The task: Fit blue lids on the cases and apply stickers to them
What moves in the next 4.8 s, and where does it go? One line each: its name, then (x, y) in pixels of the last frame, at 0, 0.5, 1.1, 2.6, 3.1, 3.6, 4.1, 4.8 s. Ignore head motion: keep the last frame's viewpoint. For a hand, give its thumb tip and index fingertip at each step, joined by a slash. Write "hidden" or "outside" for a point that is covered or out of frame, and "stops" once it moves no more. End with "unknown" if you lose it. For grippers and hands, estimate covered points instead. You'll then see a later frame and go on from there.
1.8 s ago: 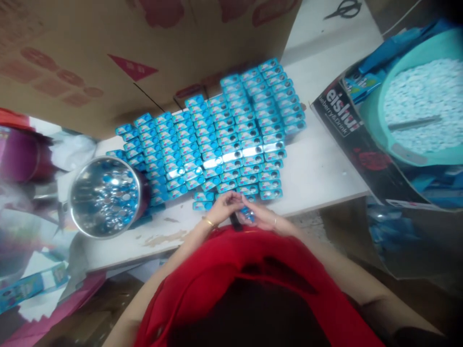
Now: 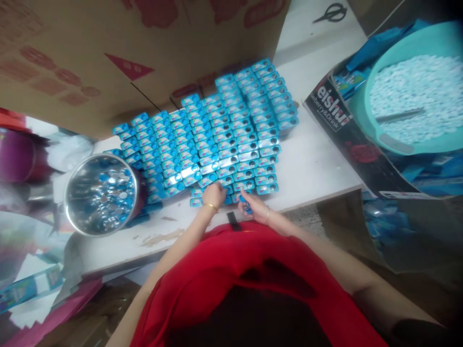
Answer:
handful of blue and silver lids: (245, 205) (241, 200) (246, 195) (246, 181) (242, 174) (246, 171) (242, 158) hidden
left hand: (225, 190)/(223, 193) (232, 189)/(231, 187) (229, 179)/(221, 178) (231, 166)/(224, 169) (236, 165)/(237, 167) (235, 158)/(225, 157) (238, 161)/(239, 162) (235, 147)/(226, 146)
right hand: (240, 187)/(238, 200) (238, 182)/(234, 199) (242, 183)/(240, 185) (242, 165)/(242, 172) (242, 156)/(241, 163) (248, 151)/(242, 159) (253, 141)/(242, 150) (234, 148)/(235, 161)

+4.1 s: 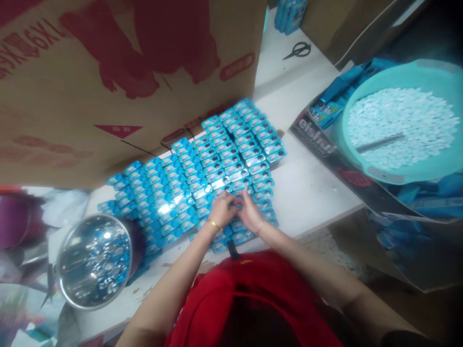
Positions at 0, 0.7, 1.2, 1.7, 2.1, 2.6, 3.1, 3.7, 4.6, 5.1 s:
handful of blue and silver lids: hidden hidden hidden hidden (81, 268) (175, 266) (245, 207) (244, 191) (244, 187) (238, 180)
left hand: (234, 205)/(236, 204) (230, 187)/(221, 186) (77, 299)/(82, 292) (92, 300)/(100, 291) (73, 294)/(79, 284) (165, 264)/(166, 258) (237, 203)/(240, 198) (229, 182)/(229, 180) (225, 177)/(203, 162) (218, 171)/(218, 172)
right hand: (246, 187)/(237, 192) (228, 199)/(231, 208) (86, 277)/(81, 262) (113, 251)/(107, 252) (66, 263)/(73, 264) (156, 255)/(166, 258) (234, 193)/(235, 199) (238, 179)/(235, 187) (238, 174)/(235, 184) (231, 167)/(232, 177)

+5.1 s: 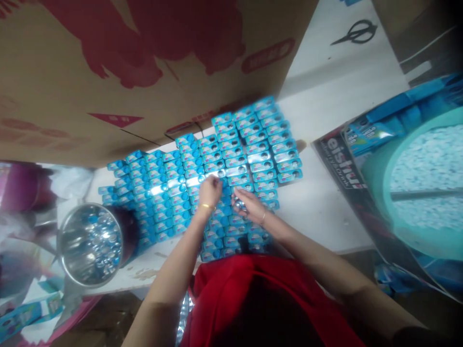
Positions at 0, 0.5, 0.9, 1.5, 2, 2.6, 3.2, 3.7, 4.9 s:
handful of blue and silver lids: (239, 203) (242, 201) (238, 192) (239, 193) (233, 179) (234, 179) (235, 173) (233, 175) (232, 164)
left hand: (221, 183)/(221, 183) (225, 181)/(220, 179) (220, 175)/(221, 175) (220, 172)/(212, 176) (223, 171)/(223, 171) (218, 163)/(210, 165) (213, 154)/(213, 157) (216, 156)/(209, 157) (229, 159)/(230, 158)
right hand: (234, 189)/(234, 196) (237, 188)/(239, 193) (234, 182)/(235, 186) (236, 181)/(236, 185) (233, 169)/(234, 175) (233, 168)/(234, 173) (234, 164)/(231, 166) (231, 166)/(229, 160) (232, 156)/(234, 149)

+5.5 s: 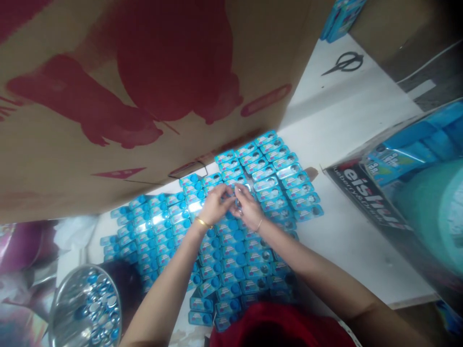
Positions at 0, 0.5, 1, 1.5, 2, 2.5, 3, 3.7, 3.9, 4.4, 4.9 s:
handful of blue and silver lids: (237, 204) (236, 193) (235, 182) (234, 172) (238, 171) (241, 171) (244, 170) hidden hidden hidden hidden
left hand: (231, 194)/(229, 193) (212, 177)/(211, 169) (216, 177)/(208, 171) (229, 169)/(230, 170) (223, 153)/(226, 151) (228, 155)/(228, 155) (243, 174)/(247, 170) (233, 163)/(225, 161) (234, 163)/(225, 163) outside outside
right hand: (235, 188)/(233, 186) (224, 188)/(219, 180) (215, 183)/(215, 180) (234, 155)/(231, 154) (238, 164)/(230, 151) (236, 165)/(231, 154) (253, 144)/(240, 145) (240, 170)/(233, 164) (240, 170)/(233, 164) (106, 328)/(95, 307) (116, 317)/(112, 309)

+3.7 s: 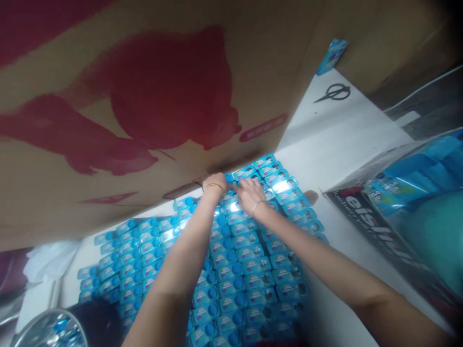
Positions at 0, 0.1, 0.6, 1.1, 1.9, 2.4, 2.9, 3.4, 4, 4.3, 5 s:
handful of blue and silver lids: hidden hidden hidden hidden hidden outside outside outside (290, 262) (277, 248) (275, 243)
left hand: (233, 186)/(224, 184) (233, 187)/(224, 186) outside outside outside unknown
right hand: (240, 195)/(232, 187) (240, 195)/(233, 188) outside outside outside outside outside outside/(240, 330) (284, 248)/(274, 244) (272, 240)/(262, 229) (268, 227)/(265, 230)

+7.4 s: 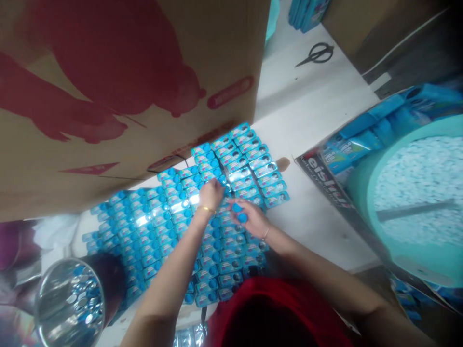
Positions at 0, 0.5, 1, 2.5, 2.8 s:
handful of blue and silver lids: (240, 214) (247, 216) (245, 222) (251, 236) (253, 249)
left hand: (222, 189)/(221, 190) (230, 190)/(225, 190) (225, 200)/(224, 203) (241, 219)/(238, 215) (240, 226)/(240, 228)
right hand: (236, 201)/(232, 203) (245, 197)/(239, 208) (242, 209)/(238, 213) (257, 216)/(244, 213) (257, 221)/(245, 223)

